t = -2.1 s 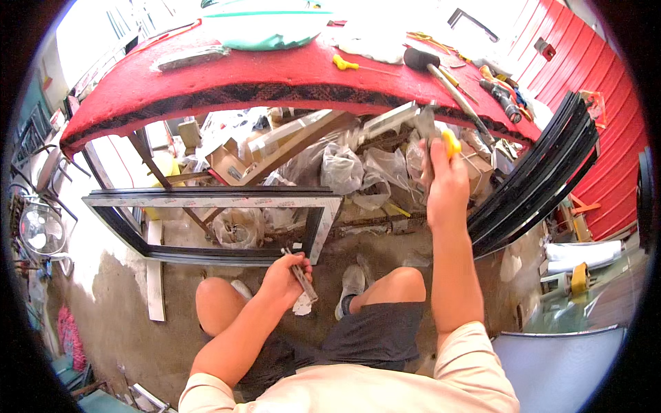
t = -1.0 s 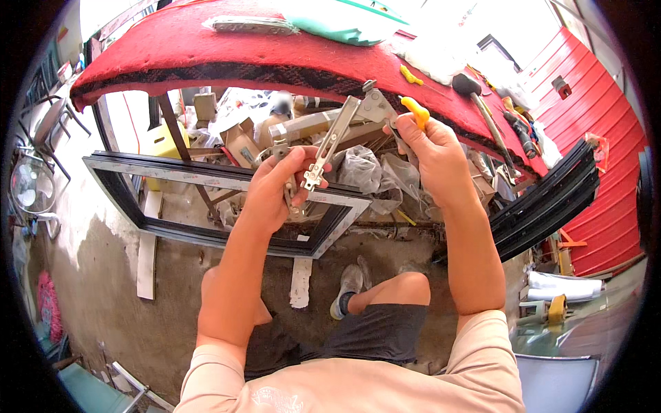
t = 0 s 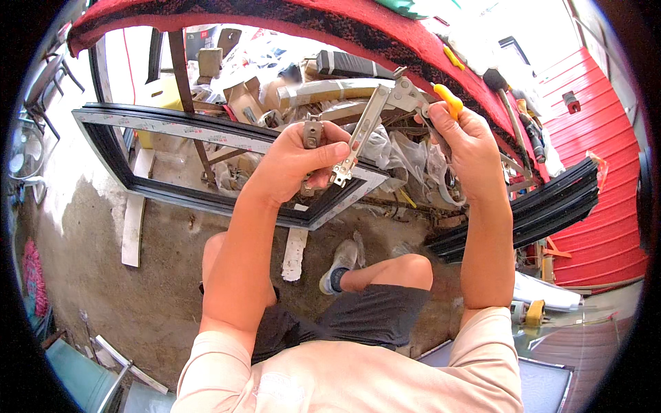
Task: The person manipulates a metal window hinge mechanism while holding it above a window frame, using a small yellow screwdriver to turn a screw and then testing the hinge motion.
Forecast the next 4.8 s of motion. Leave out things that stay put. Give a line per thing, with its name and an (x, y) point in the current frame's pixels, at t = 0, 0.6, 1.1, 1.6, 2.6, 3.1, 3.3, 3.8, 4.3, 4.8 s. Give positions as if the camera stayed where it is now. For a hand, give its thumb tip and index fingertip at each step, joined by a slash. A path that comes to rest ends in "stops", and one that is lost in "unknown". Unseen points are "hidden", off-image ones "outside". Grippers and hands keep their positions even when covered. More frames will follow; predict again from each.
metal window hinge with swinging arm: (379, 105) (376, 107) (351, 92) (265, 91) (256, 94) (323, 97) (340, 94) (359, 102) (407, 111) (351, 173)
folded metal window hinge: (312, 139) (322, 140) (317, 137) (286, 133) (290, 142) (305, 140) (310, 136) (320, 142) (313, 136) (324, 150)
orange-yellow T-handle screwdriver: (448, 101) (441, 101) (405, 1) (383, 10) stops
left hand: (346, 146)/(345, 148) (351, 148)/(354, 141) (338, 142)/(345, 137) (289, 146)/(313, 110) (297, 160)/(304, 128) (324, 143)/(335, 129) (336, 138)/(342, 129) (352, 148)/(353, 138) (344, 139)/(346, 136) (348, 138)/(359, 138)
right hand: (434, 104)/(423, 114) (428, 108)/(417, 104) (415, 9)/(406, 1) (407, 13)/(409, 2) (463, 64)/(460, 57) (464, 65)/(462, 59) (475, 64)/(477, 62) (396, 117)/(406, 89) (421, 124)/(437, 110) (370, 206)/(370, 189)

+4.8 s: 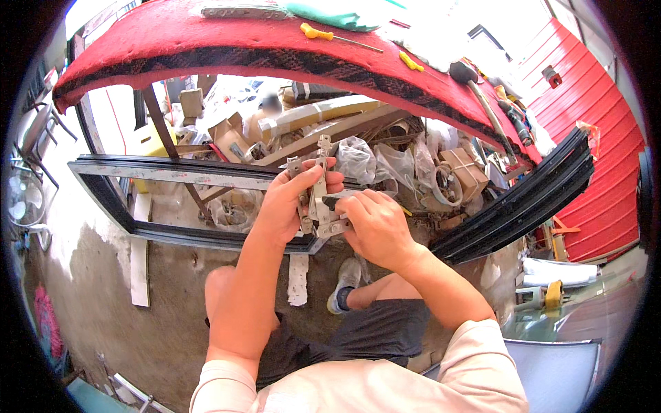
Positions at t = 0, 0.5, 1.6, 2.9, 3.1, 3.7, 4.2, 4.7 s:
metal window hinge with swinging arm: (324, 196) (319, 201) (328, 218) (331, 208) (331, 206) (331, 200) (313, 218) (318, 227)
folded metal window hinge: (296, 178) (295, 174) (309, 186) (309, 198) (309, 197) (304, 201) (289, 239) (290, 245)
small yellow T-handle screwdriver: (411, 63) (411, 63) (452, 182) (413, 194) (412, 194) (407, 194) (382, 222) (381, 227)
left hand: (316, 163)/(329, 160) (319, 169)/(320, 161) (338, 182)/(344, 172) (336, 192)/(338, 182) (335, 191)/(338, 181) (336, 196)/(334, 179) (325, 244)/(319, 214) (331, 251)/(323, 220)
right hand: (349, 225)/(343, 209) (415, 70)/(426, 56) (469, 186)/(456, 173) (417, 194)/(417, 188) unknown

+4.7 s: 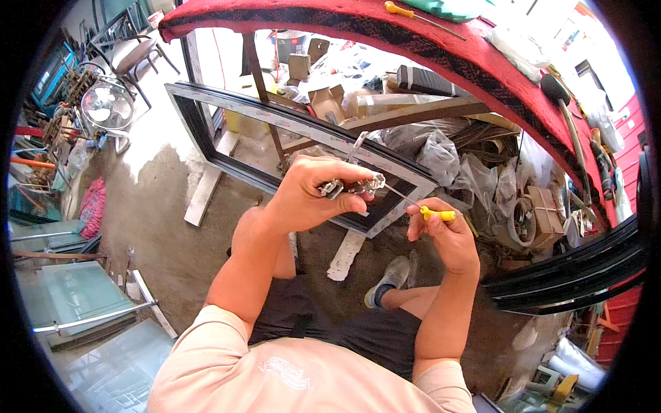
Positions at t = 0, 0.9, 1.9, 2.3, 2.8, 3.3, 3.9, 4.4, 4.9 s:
metal window hinge with swinging arm: (364, 182) (334, 178) (340, 168) (341, 172) (334, 171) (327, 168) (326, 167) (318, 161) (322, 168)
folded metal window hinge: (332, 189) (310, 184) (323, 182) (323, 184) (319, 182) (312, 177) (310, 175) (302, 172) (302, 177)
small yellow T-handle screwdriver: (430, 213) (408, 198) (406, 205) (393, 219) (386, 225) (390, 208) (383, 206) (386, 194) (397, 198)
left hand: (367, 210)/(371, 178) (334, 189)/(340, 174) (343, 175)/(342, 161) (345, 179)/(347, 165) (344, 176)/(343, 165) (337, 170)/(334, 164) (337, 170)/(334, 162) (329, 164)/(327, 154) (337, 175)/(332, 158)
right hand: (432, 216)/(411, 210) (401, 200)/(387, 198) (391, 204)/(374, 196) (380, 219)/(379, 194) (376, 220)/(376, 192) (378, 239)/(392, 177) (387, 210)/(385, 189) (404, 192)/(400, 179) (400, 206)/(394, 188)

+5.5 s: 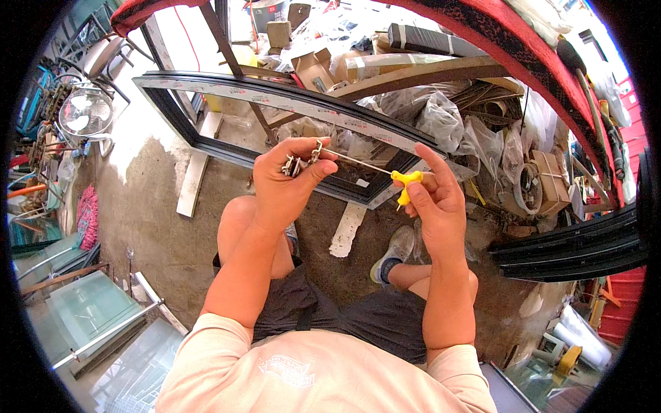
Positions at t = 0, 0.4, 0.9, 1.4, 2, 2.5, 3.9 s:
metal window hinge with swinging arm: (315, 156) (337, 175) (335, 171) (336, 171) (327, 161) (345, 172) (346, 174)
folded metal window hinge: (292, 166) (311, 182) (312, 179) (313, 178) (307, 169) (316, 174) (313, 171)
small yellow T-handle screwdriver: (403, 180) (412, 176) (413, 175) (415, 174) (412, 173) (424, 168) (433, 174)
left hand: (332, 165)/(325, 143) (346, 184)/(342, 161) (352, 183)/(341, 161) (354, 182)/(343, 160) (344, 171)/(334, 152) (355, 192)/(351, 164) (356, 197)/(340, 169)
right hand: (413, 181)/(413, 155) (420, 176)/(418, 161) (431, 176)/(423, 168) (419, 178)/(420, 155) (444, 170)/(418, 161) (456, 161)/(426, 158) (445, 178)/(438, 163)

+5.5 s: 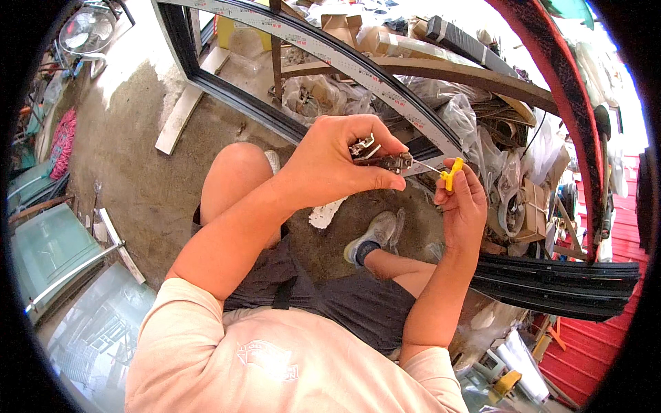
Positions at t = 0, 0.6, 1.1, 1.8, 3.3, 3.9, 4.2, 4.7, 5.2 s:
metal window hinge with swinging arm: (396, 162) (396, 158) (391, 156) (374, 147) (371, 144) stops
folded metal window hinge: (364, 149) (361, 144) (356, 143) (344, 127) stops
left hand: (392, 184)/(389, 155) (390, 179)/(390, 152) (393, 180)/(391, 147) (380, 159)/(374, 126) (380, 155)/(371, 125) stops
right hand: (462, 170)/(448, 162) (473, 172)/(459, 162) (474, 178)/(463, 167) (468, 180)/(456, 168) (463, 190)/(460, 174) (460, 186)/(461, 164) (452, 185)/(463, 168) (472, 182)/(459, 171) (467, 181)/(463, 164)

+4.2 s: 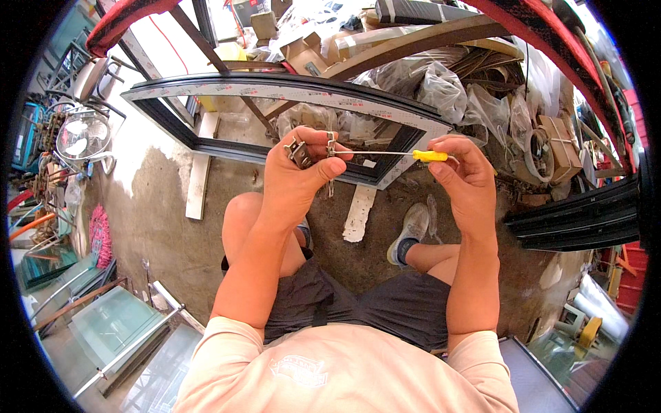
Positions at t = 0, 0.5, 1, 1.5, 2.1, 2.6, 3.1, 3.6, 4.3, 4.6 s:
right hand: (431, 162)/(435, 139) (448, 150)/(433, 145) (444, 151)/(436, 136) (433, 166)/(430, 143) (432, 166)/(435, 132) (434, 164)/(436, 144) (442, 156)/(440, 134) (439, 164)/(434, 139) stops

